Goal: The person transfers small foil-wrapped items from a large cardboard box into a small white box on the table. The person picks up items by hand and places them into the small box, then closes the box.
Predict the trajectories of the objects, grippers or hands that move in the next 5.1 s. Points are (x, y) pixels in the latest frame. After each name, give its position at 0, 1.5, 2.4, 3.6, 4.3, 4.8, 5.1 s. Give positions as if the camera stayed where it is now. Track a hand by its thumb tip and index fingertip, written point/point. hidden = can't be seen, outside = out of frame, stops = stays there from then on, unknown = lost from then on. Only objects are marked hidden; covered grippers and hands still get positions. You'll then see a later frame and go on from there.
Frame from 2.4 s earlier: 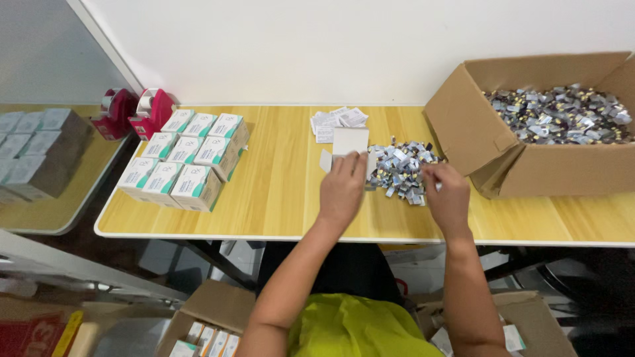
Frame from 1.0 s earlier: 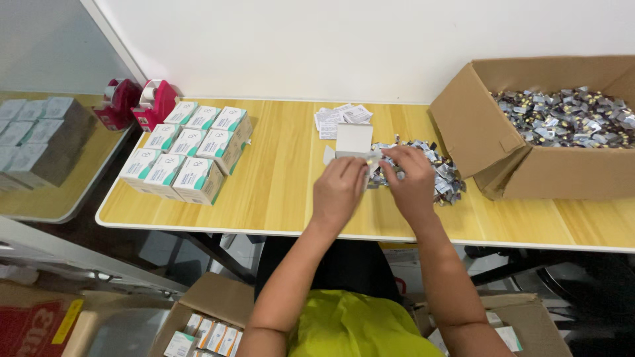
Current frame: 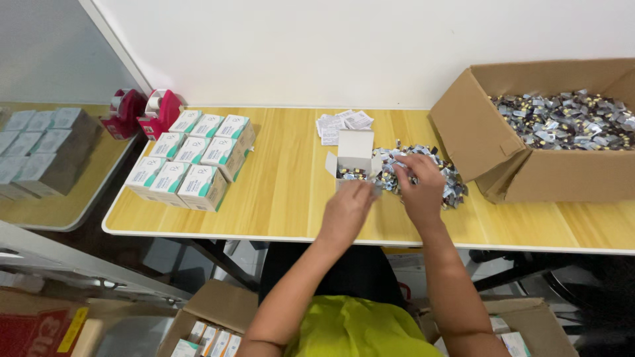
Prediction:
left hand: (374, 197)/(370, 190) (392, 200)/(392, 195) (355, 171)/(350, 169) (383, 201)/(385, 193) (381, 203)/(379, 200) (381, 205)/(381, 197) (375, 205)/(375, 202)
right hand: (395, 167)/(398, 158) (409, 201)/(412, 193) (413, 170)/(412, 165) (405, 162)/(406, 158) (399, 196)/(395, 193) (392, 157)/(388, 152) (395, 203)/(390, 199)

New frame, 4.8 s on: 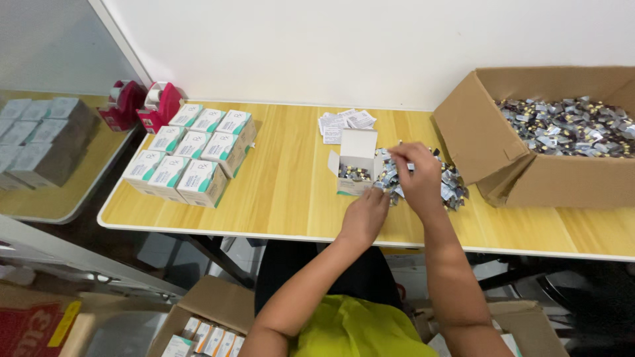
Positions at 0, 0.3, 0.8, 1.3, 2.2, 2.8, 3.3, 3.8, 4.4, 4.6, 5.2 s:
left hand: (383, 203)/(383, 195) (376, 203)/(376, 200) (387, 203)/(388, 198) (379, 191)/(382, 182) (377, 174)/(383, 158) (394, 202)/(396, 200) (386, 188)/(392, 177) (394, 200)/(393, 199) (392, 210)/(391, 206) (389, 199)/(388, 193) (407, 225)/(404, 220)
right hand: (396, 155)/(392, 149) (397, 201)/(391, 198) (387, 157)/(389, 147) (399, 209)/(400, 206) (418, 198)/(427, 189) (418, 164)/(423, 158) (427, 209)/(430, 200) (427, 193)/(427, 190) (406, 197)/(404, 192) (406, 190)/(406, 188) (419, 190)/(421, 185)

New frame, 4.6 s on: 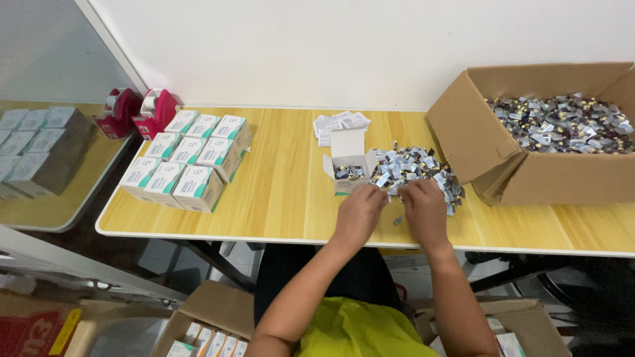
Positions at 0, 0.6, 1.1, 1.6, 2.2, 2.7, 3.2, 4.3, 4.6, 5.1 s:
small foil-wrapped capsule: hidden hidden hidden hidden (484, 206) (479, 202) (471, 205) stops
left hand: (385, 199)/(383, 194) (404, 225)/(401, 221) (359, 174)/(362, 161) (398, 205)/(400, 197) (387, 202)/(390, 196) (404, 200)/(408, 189) (392, 201)/(392, 200) (369, 200)/(369, 195) (362, 185)/(361, 179) (363, 210)/(362, 201)
right hand: (402, 190)/(401, 189) (415, 190)/(416, 185) (414, 179)/(413, 176) (428, 207)/(431, 197) (391, 160)/(390, 155) (458, 207)/(471, 196) (412, 195)/(412, 187) (389, 187)/(391, 184) (380, 163)/(381, 156) (394, 211)/(396, 206)

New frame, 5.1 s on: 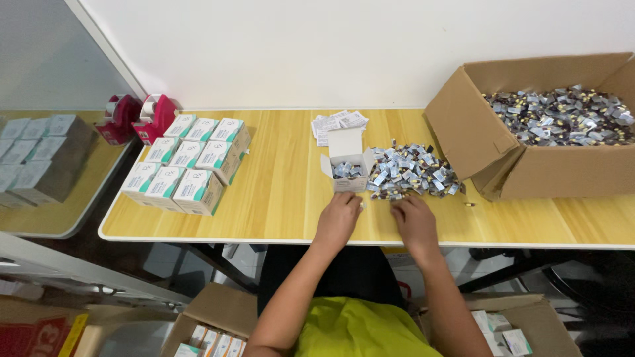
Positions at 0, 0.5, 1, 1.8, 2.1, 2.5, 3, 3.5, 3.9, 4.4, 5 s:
left hand: (361, 210)/(360, 201) (357, 200)/(355, 193) (374, 204)/(377, 194) (347, 176)/(348, 164) (367, 215)/(364, 209) (367, 215)/(364, 212) (368, 179)/(369, 167) (370, 207)/(371, 198) (355, 215)/(358, 201) (335, 180)/(333, 168) (339, 177)/(336, 163)
right hand: (392, 211)/(394, 206) (366, 159)/(366, 153) (387, 208)/(387, 203) (378, 199)/(375, 194) (371, 206)/(369, 201) (375, 188)/(374, 187) (401, 187)/(404, 177) (383, 201)/(380, 193) (367, 163)/(367, 155) (349, 193)/(352, 174) (389, 203)/(388, 192)

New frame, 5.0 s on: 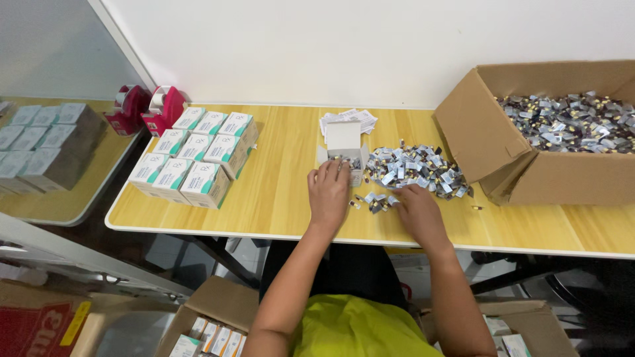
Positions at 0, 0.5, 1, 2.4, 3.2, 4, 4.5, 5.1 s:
left hand: (346, 176)/(345, 162) (359, 208)/(358, 197) (350, 176)/(353, 161) (359, 205)/(359, 204) (374, 213)/(369, 212) (385, 228)/(379, 215) (364, 203)/(363, 206) (377, 196)/(380, 187)
right hand: (396, 204)/(395, 193) (394, 178)/(396, 174) (384, 202)/(383, 193) (381, 170)/(384, 160) (372, 163)/(375, 158) (380, 161)/(380, 146) (385, 206)/(386, 202) (388, 164)/(387, 154)

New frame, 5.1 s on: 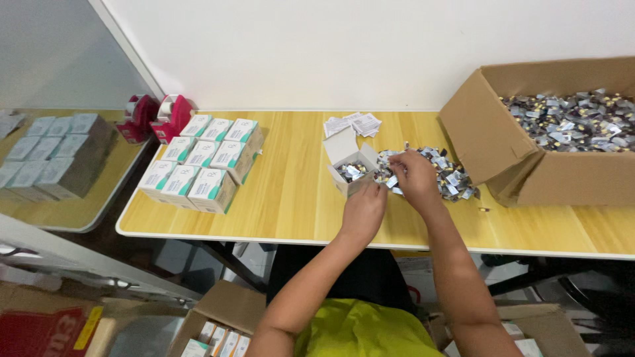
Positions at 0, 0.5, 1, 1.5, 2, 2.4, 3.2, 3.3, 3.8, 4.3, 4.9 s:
left hand: (380, 199)/(382, 191) (384, 196)/(385, 192) (358, 176)/(362, 161) (373, 204)/(373, 201) (354, 187)/(354, 177) (365, 193)/(364, 184) (349, 179)/(347, 171) (346, 175)/(345, 159) (373, 208)/(368, 205) (377, 203)/(373, 200) (406, 208)/(406, 206)
right hand: (391, 167)/(389, 158) (405, 188)/(404, 182) (377, 162)/(378, 151) (399, 203)/(400, 196) (383, 167)/(386, 162) (386, 195)/(385, 188) (380, 173)/(379, 167) (391, 183)/(389, 179) (381, 200)/(384, 198) (369, 167)/(370, 158) (414, 212)/(417, 207)

